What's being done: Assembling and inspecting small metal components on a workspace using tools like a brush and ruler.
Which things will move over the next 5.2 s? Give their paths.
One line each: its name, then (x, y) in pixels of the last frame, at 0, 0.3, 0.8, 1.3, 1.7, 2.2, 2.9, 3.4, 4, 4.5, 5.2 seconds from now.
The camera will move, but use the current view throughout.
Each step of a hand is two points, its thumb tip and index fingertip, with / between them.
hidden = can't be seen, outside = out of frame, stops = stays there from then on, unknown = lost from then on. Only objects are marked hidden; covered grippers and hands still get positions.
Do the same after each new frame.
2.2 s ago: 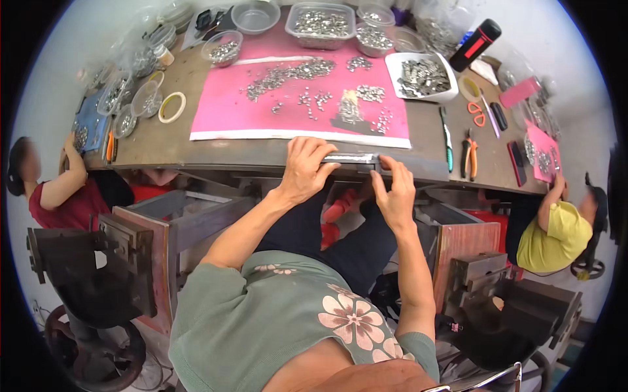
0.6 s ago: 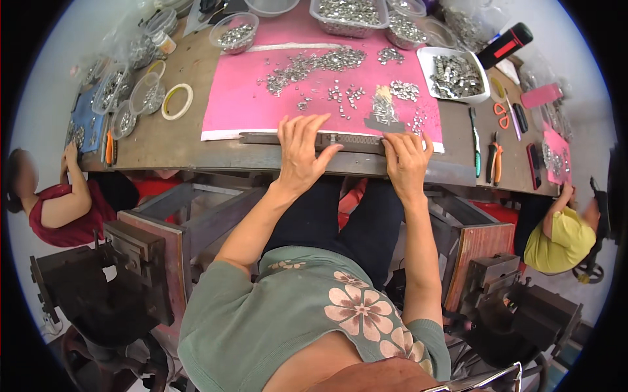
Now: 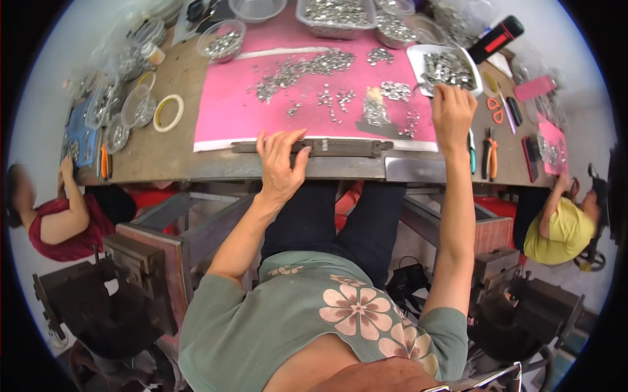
left hand: (307, 149)/(303, 131) (372, 135)/(370, 131) (397, 132)/(397, 128) (355, 145)/(354, 141) (355, 146)/(355, 140) (363, 147)/(360, 132) (346, 141)/(347, 135) (346, 142)/(348, 135) (349, 141)/(353, 133) (359, 147)/(356, 132) (344, 137)/(351, 129)
right hand: (434, 93)/(436, 87) (421, 133)/(421, 129) (416, 134)/(417, 131) (395, 139)/(397, 137) (370, 149)/(370, 143) (412, 130)/(412, 126) (382, 136)/(385, 135) (359, 144)/(360, 140) (367, 144)/(370, 136) (416, 104)/(416, 102) (378, 144)/(381, 140)

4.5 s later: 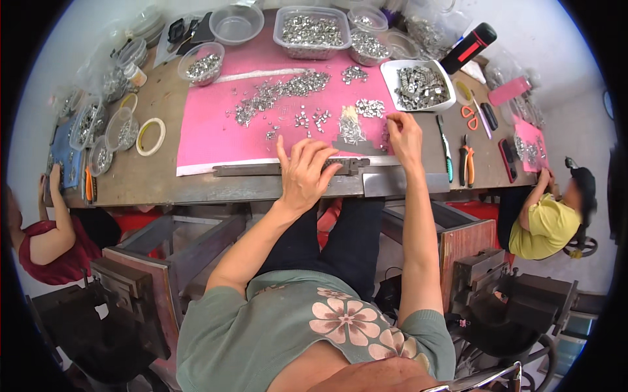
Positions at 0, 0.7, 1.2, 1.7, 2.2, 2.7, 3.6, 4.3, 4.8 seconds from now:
teal and white toothbrush: (446, 148) (446, 148) (446, 148) (446, 148) (446, 148) (446, 148) (440, 137) (325, 138) (303, 132)
left hand: (337, 165)/(333, 151) (321, 156)/(328, 148) (325, 160)/(331, 152) (299, 155)/(303, 141) (288, 149)/(275, 100) (292, 125)/(287, 80) (235, 141)/(243, 129) (243, 154)/(245, 143) (248, 154)/(249, 143)
right hand: (390, 119)/(390, 117) (355, 160)/(358, 156) (353, 167)/(352, 163) (352, 162)/(353, 155) (357, 159)/(357, 155) (360, 158)/(360, 154) (436, 149)/(441, 141) (351, 150)/(341, 136) (329, 133)/(317, 124)

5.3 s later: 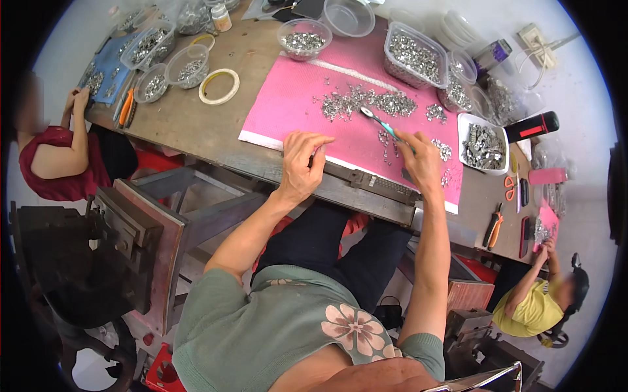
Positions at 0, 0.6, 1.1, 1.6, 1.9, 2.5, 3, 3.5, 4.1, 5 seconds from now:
teal and white toothbrush: (386, 127) (395, 146) (383, 151) (377, 143) (390, 155) (389, 134) (392, 144) (358, 151) (349, 120) (364, 117)
left hand: (322, 149)/(329, 141) (321, 150)/(327, 142) (322, 147)/(328, 140) (322, 147)/(328, 141) (321, 148)/(327, 141) (323, 149)/(330, 142) (320, 149)/(328, 141) (321, 150)/(329, 144) (312, 149)/(316, 145) (311, 147)/(314, 142)
right hand: (399, 146)/(395, 133) (405, 164)/(405, 149) (394, 167)/(392, 153) (392, 160)/(389, 150) (403, 173)/(402, 162) (398, 152)/(398, 139) (400, 164)/(402, 152) (374, 162)/(373, 150) (363, 137)/(361, 126) (376, 134)/(375, 124)

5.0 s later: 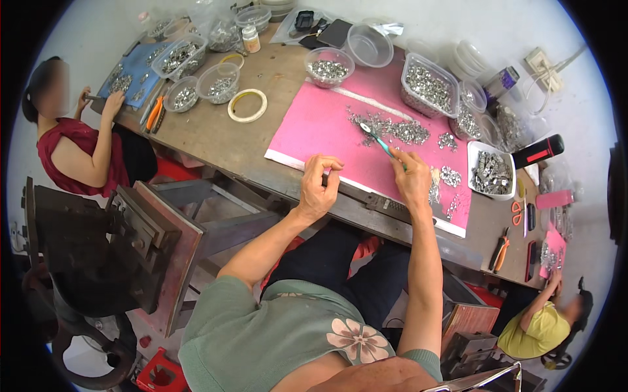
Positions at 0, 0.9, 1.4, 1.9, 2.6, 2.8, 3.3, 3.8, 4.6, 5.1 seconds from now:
teal and white toothbrush: (382, 144) (492, 224) (495, 235) stops
handful of small silver metal links: hidden hidden hidden (323, 71) (382, 164) (381, 165) (380, 173) (374, 166) stops
left hand: (332, 169)/(336, 165) (361, 131)/(345, 100) (380, 130)/(375, 100) (340, 72)/(331, 74) (388, 169)/(378, 163) (386, 176)/(379, 167) (381, 164)/(385, 161) (373, 151)/(377, 148) (350, 161)/(347, 159) (360, 174)/(359, 172)
right hand: (393, 161)/(391, 151) (483, 243)/(492, 233) (476, 232)/(485, 224) (473, 231)/(478, 224) (474, 229)/(475, 224) (473, 228)/(476, 221) (391, 180)/(393, 176) (388, 177)/(391, 174) (397, 204)/(400, 203) (393, 206)/(395, 202)

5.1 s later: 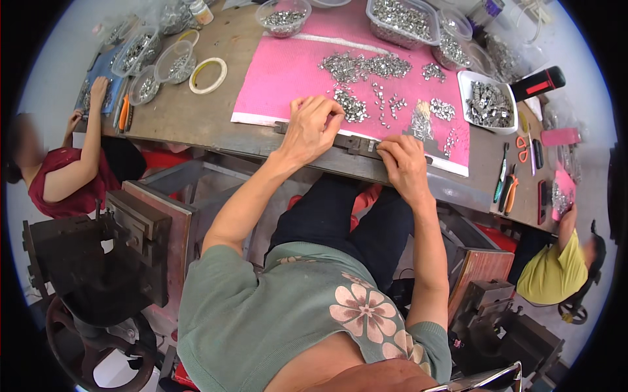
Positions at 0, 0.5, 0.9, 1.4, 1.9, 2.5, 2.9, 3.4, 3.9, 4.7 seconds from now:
left hand: (339, 117)/(337, 115) (364, 139)/(363, 135) (377, 149)/(376, 143) (333, 107)/(333, 103) (320, 102)/(318, 98) (382, 148)/(381, 144) (379, 148)/(380, 143) (326, 92)/(324, 88) stops
right hand: (383, 147)/(384, 143) (376, 118)/(379, 117) (387, 151)/(391, 146) (389, 138)/(388, 133) (369, 102)/(369, 99) (397, 117)/(398, 115) (378, 108)/(376, 105) (375, 107)/(374, 104) (374, 107)/(373, 104) (377, 110)/(378, 107)

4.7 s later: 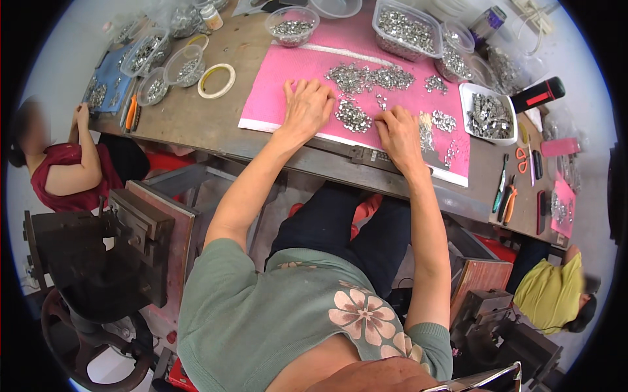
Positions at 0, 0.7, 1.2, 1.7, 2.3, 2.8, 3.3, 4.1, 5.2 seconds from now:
left hand: (332, 100)/(330, 97) (388, 161)/(388, 155) (330, 103)/(329, 101) (336, 100)/(337, 97) (351, 123)/(348, 119) (395, 163)/(393, 158) (396, 163)/(396, 156) (360, 167)/(353, 156) (376, 133)/(376, 128)
right hand: (379, 121)/(380, 118) (398, 165)/(402, 160) (398, 165)/(400, 159) (417, 167)/(419, 162) stops

